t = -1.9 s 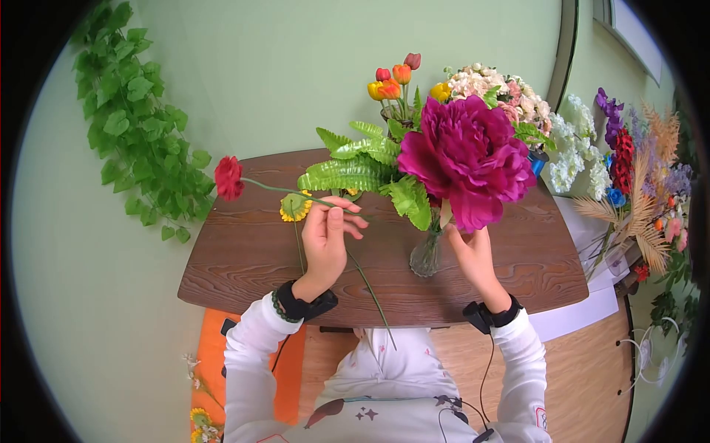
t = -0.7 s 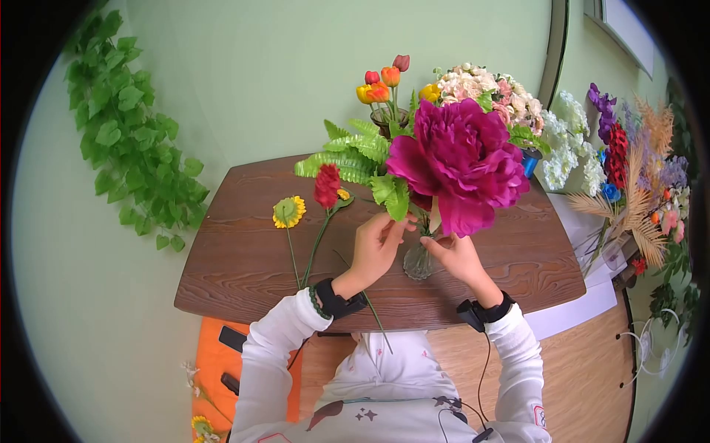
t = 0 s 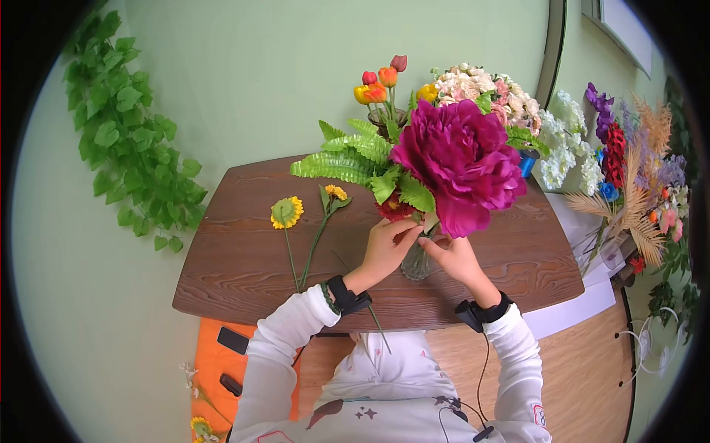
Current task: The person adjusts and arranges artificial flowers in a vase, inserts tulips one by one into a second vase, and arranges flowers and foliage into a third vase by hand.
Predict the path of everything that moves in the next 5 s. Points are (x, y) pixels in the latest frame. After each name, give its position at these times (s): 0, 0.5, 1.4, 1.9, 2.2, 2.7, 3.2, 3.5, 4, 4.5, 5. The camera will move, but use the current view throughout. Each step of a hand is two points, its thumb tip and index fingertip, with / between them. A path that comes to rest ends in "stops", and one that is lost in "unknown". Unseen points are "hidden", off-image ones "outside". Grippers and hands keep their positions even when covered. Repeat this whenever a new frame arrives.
yellow carnation stem: (335, 194) (335, 194) (335, 194) (335, 194) (335, 194) (335, 194) (335, 194) (335, 194) (335, 194) (326, 191) (276, 137)
large magenta peony with fern leaves: (459, 164) (461, 164) (459, 162) (454, 157) (446, 172) (448, 204) (447, 174) stops
left hand: (416, 229)/(418, 220) (420, 230)/(414, 225) (418, 228)/(412, 219) (423, 212)/(421, 202) (419, 212)/(418, 202) (420, 214)/(415, 196) (421, 213)/(419, 207) (420, 224)/(422, 211) (323, 235)/(315, 221) (323, 234)/(318, 239) (323, 195)/(315, 200)
right hand: (423, 241)/(424, 226) (421, 242)/(422, 227) (425, 241)/(426, 227) (439, 231)/(441, 220) (435, 232)/(438, 217) (432, 237)/(438, 220) (435, 233)/(440, 217) (437, 236)/(443, 221) (457, 246)/(458, 240) (451, 252)/(452, 248) (442, 258)/(440, 254)

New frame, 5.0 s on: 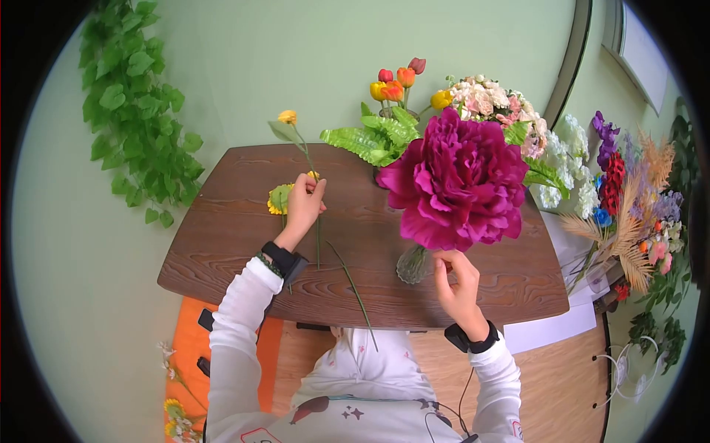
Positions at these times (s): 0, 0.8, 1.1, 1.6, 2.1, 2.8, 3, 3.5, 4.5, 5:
yellow carnation stem: (288, 120) (488, 291) (578, 275) (600, 282) (591, 249) (550, 191) (524, 198) (526, 208) (518, 192) (519, 199)
large magenta peony with fern leaves: (456, 181) (456, 181) (451, 181) (448, 167) (457, 171) (460, 168) (457, 166) (450, 170) (451, 177) (467, 182)
left hand: (325, 185)/(316, 189) (420, 279)/(417, 273) (425, 250)/(424, 232) (448, 236)/(448, 216) (438, 232)/(445, 213) (443, 219)/(446, 226) (443, 219)/(450, 220) (436, 224)/(441, 220) (429, 226)/(432, 214) (437, 234)/(443, 216)
right hand: (440, 260)/(439, 256) (427, 290)/(429, 275) (497, 265)/(491, 260) (519, 246)/(512, 237) (510, 228)/(504, 221) (482, 214)/(479, 218) (465, 223)/(462, 225) (458, 225)/(451, 224) (459, 219)/(457, 215) (454, 226)/(454, 214)

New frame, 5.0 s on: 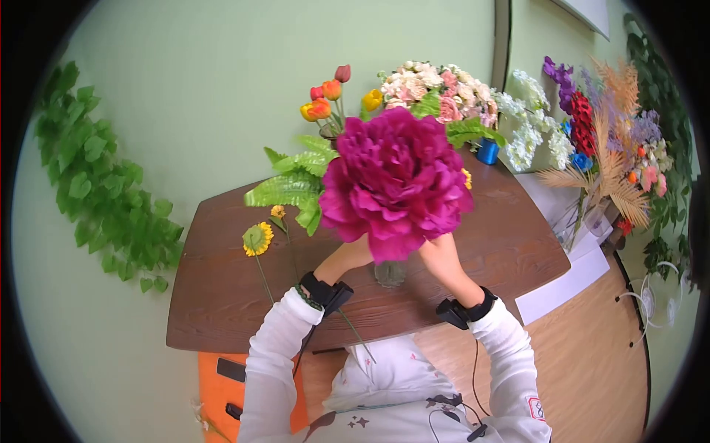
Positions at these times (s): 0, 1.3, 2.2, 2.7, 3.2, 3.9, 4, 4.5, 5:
orange-yellow ranunculus stem: (277, 212) (230, 191) (477, 281) (571, 223) (577, 168) (536, 134) (526, 130) (487, 107) (507, 126)
large magenta peony with fern leaves: (396, 183) (397, 179) (397, 179) (397, 179) (389, 180) (381, 178) (381, 178) (382, 175) (377, 177)
left hand: (398, 238)/(400, 217) (300, 234)/(307, 236) (413, 293)/(409, 286) (381, 250)/(375, 239) (389, 243)/(376, 217) (392, 234)/(390, 221) (394, 234)/(392, 224) (393, 230)/(394, 218) (393, 228)/(394, 222)
right hand: (409, 226)/(407, 213) (396, 278)/(389, 279) (417, 295)/(423, 286) (482, 245)/(483, 240) (495, 205)/(495, 208) (465, 194)/(470, 193) (461, 193)/(465, 193) (443, 180)/(448, 182) (439, 181)/(445, 186)

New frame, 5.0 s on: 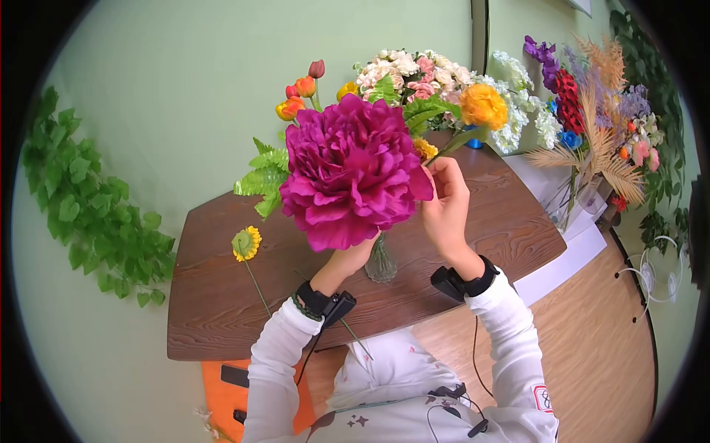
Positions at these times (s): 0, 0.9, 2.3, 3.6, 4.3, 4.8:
small red flower stem: hidden hidden (413, 162) (420, 175) (420, 175) (405, 181)
yellow carnation stem: (425, 150) (425, 150) (425, 150) (445, 170) (450, 172) (451, 172)
orange-yellow ranunculus stem: (484, 106) (447, 116) (438, 170) (439, 189) stops
large magenta peony with fern leaves: (353, 172) (354, 175) (351, 182) (343, 199) (341, 195) (311, 212)
left hand: (377, 222)/(379, 215) (376, 223)/(377, 217) (372, 228)/(369, 212) (353, 242)/(348, 218) (344, 234)/(338, 210) (353, 222)/(344, 199)
right hand: (418, 170)/(424, 175) (403, 195)/(406, 197) (386, 229)/(385, 216) (376, 217)/(380, 217) (377, 217)/(392, 227) (376, 214)/(377, 213)

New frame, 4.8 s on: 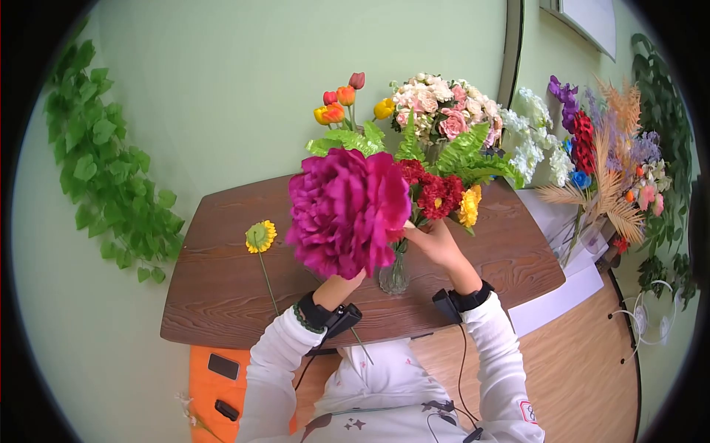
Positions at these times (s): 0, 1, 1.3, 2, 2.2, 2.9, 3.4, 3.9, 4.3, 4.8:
sunflower stem: (261, 236) (261, 236) (261, 236) (261, 236) (261, 236) (218, 166) (399, 326) (497, 329) (551, 285) (554, 285)
large magenta peony with fern leaves: (348, 213) (347, 216) (367, 198) (379, 193) (379, 193) (378, 192) (378, 192) (378, 192) (376, 194) (382, 192)
left hand: (375, 230)/(370, 207) (363, 249)/(358, 228) (379, 234)/(377, 214) (344, 236)/(342, 222) (294, 239)/(285, 236) (239, 223)/(247, 221) (352, 283)/(356, 277) (412, 291)/(415, 282) (403, 254)/(397, 232) (393, 250)/(394, 237)
right hand: (401, 225)/(401, 224) (400, 225)/(406, 241) (403, 227)/(406, 237) (393, 253)/(397, 225) (391, 257)/(394, 233) (433, 248)/(439, 245) (385, 311)/(375, 283) (435, 283)/(434, 271) (511, 237)/(500, 231) (500, 223)/(485, 217)

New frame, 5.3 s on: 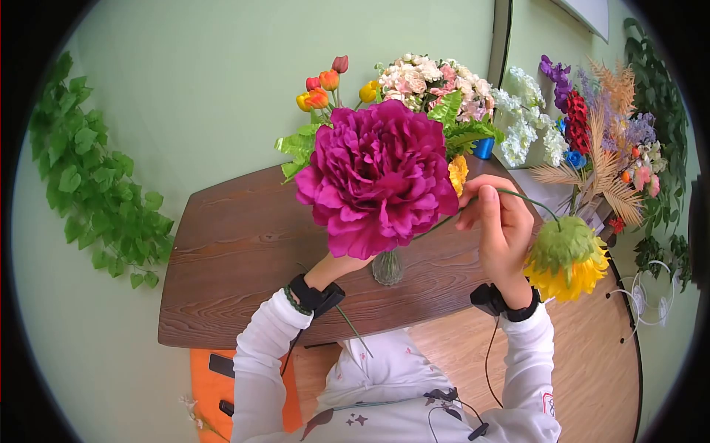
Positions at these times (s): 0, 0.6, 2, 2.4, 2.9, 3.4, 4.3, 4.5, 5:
sunflower stem: (566, 258) (554, 252) (555, 237) (457, 243) (443, 226) (489, 203) (450, 170) (448, 167) (454, 180)
large magenta peony with fern leaves: (376, 177) (376, 179) (352, 179) (337, 177) (344, 176) (356, 185) (352, 200) (354, 199) (347, 187)
left hand: (388, 238)/(387, 222) (386, 239)/(386, 221) (382, 228)/(373, 207) (373, 235)/(371, 218) (379, 245)/(378, 223) (381, 241)/(377, 224) (391, 241)/(382, 216) (392, 242)/(388, 220) (372, 239)/(368, 225)
right hand: (485, 189)/(467, 185) (463, 191)/(452, 182) (451, 174)/(460, 172) (425, 184)/(433, 178) (422, 193)/(428, 176) (426, 188)/(439, 165) (416, 201)/(428, 161) (419, 197)/(429, 163) (406, 209)/(418, 184)

